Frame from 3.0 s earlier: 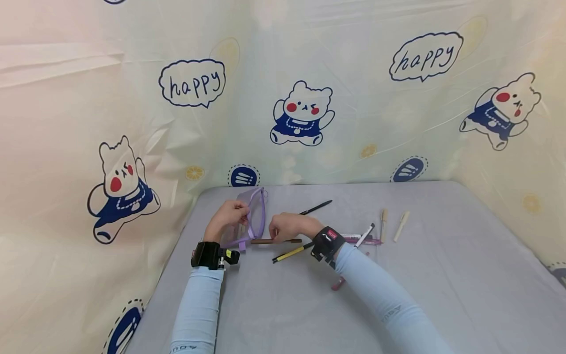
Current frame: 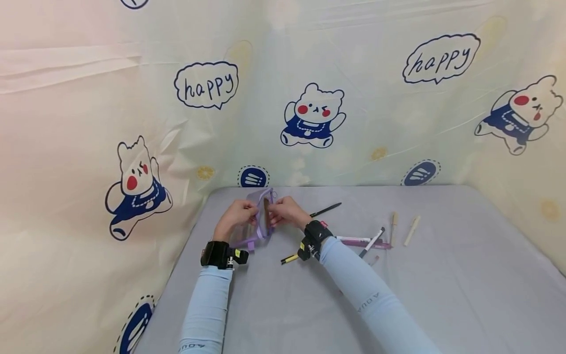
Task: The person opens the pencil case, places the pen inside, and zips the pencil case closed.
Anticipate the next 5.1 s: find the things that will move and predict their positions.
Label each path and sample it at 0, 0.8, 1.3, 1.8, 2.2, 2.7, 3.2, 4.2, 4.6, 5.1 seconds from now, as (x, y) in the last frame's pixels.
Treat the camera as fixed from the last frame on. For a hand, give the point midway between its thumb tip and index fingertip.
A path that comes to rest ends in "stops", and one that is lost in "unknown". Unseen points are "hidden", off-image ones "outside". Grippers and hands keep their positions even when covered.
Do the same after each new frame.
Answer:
yellow and black pen: (299, 255) (299, 255) (299, 255) (299, 255) (299, 255) (299, 255) (302, 254) (296, 230) (288, 224) (284, 218)
right hand: (261, 212) (274, 212) (279, 222) (283, 232) (288, 240) (293, 252) (297, 255) (286, 231) (279, 224) (275, 219)

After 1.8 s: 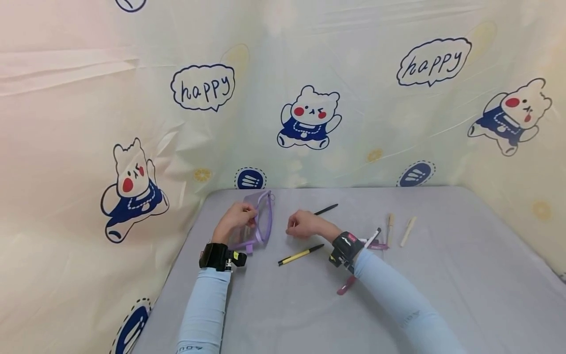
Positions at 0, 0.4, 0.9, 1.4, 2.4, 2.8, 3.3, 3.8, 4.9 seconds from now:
yellow and black pen: (301, 255) (301, 255) (301, 255) (299, 255) (293, 231) (285, 225) (281, 220) stops
right hand: (280, 233) (285, 241) (290, 253) (294, 256) (283, 232) (276, 225) (271, 220) (268, 218) (268, 217)

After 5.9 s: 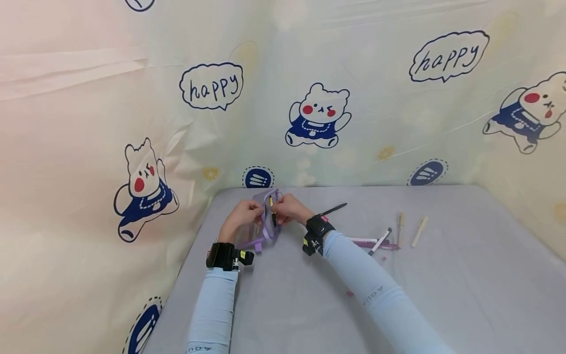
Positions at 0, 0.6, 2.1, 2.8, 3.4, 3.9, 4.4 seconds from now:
black pen: (331, 210) (331, 210) (331, 210) (322, 213) (322, 211) (319, 208) (311, 207)
right hand: (264, 212) (268, 213) (316, 207) (320, 211) (317, 210) (315, 209) (304, 207)

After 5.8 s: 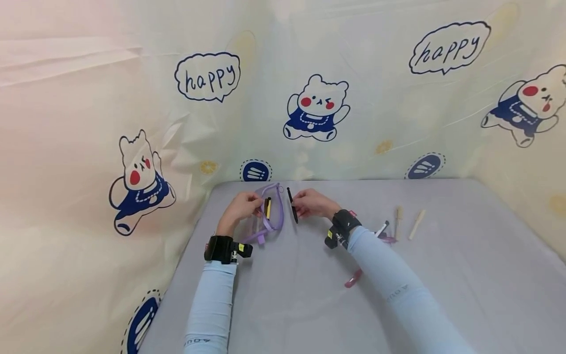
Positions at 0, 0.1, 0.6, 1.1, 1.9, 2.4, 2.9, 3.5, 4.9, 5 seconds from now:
black pen: (293, 206) (290, 205) (281, 206) (270, 209) (265, 207) stops
right hand: (283, 205) (281, 205) (271, 206) (263, 206) (278, 209) (289, 215) (306, 222) (326, 226) (339, 231) (339, 229)

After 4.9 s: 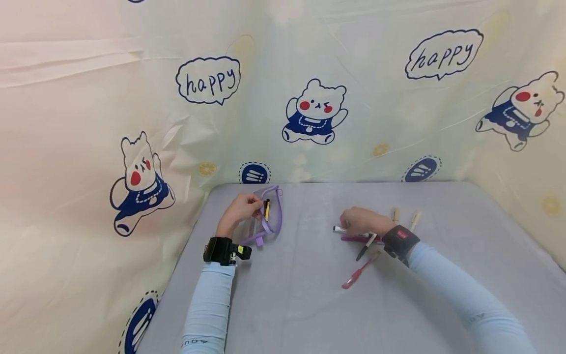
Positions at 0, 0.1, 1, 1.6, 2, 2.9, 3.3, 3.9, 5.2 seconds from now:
white marker with black cap: (352, 231) (351, 230) (336, 222) (316, 217) (306, 213) (282, 207) (277, 209) (270, 212) (270, 213)
right hand: (337, 233) (337, 231) (321, 216) (303, 212) (295, 206) (274, 200) (269, 203) (267, 206) (296, 212)

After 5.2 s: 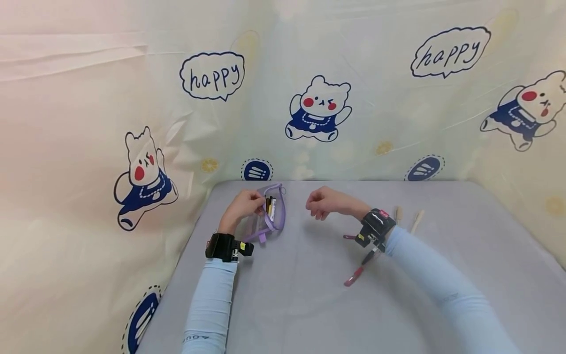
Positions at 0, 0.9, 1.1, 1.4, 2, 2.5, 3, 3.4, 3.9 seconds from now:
magenta pen: (353, 237) (353, 237) (353, 237) (353, 237) (364, 236) (363, 228) (357, 222) (339, 216) (331, 216)
right hand: (299, 210) (335, 225) (341, 230) (347, 235) (350, 238) (343, 227) (336, 215) (321, 209) (312, 210)

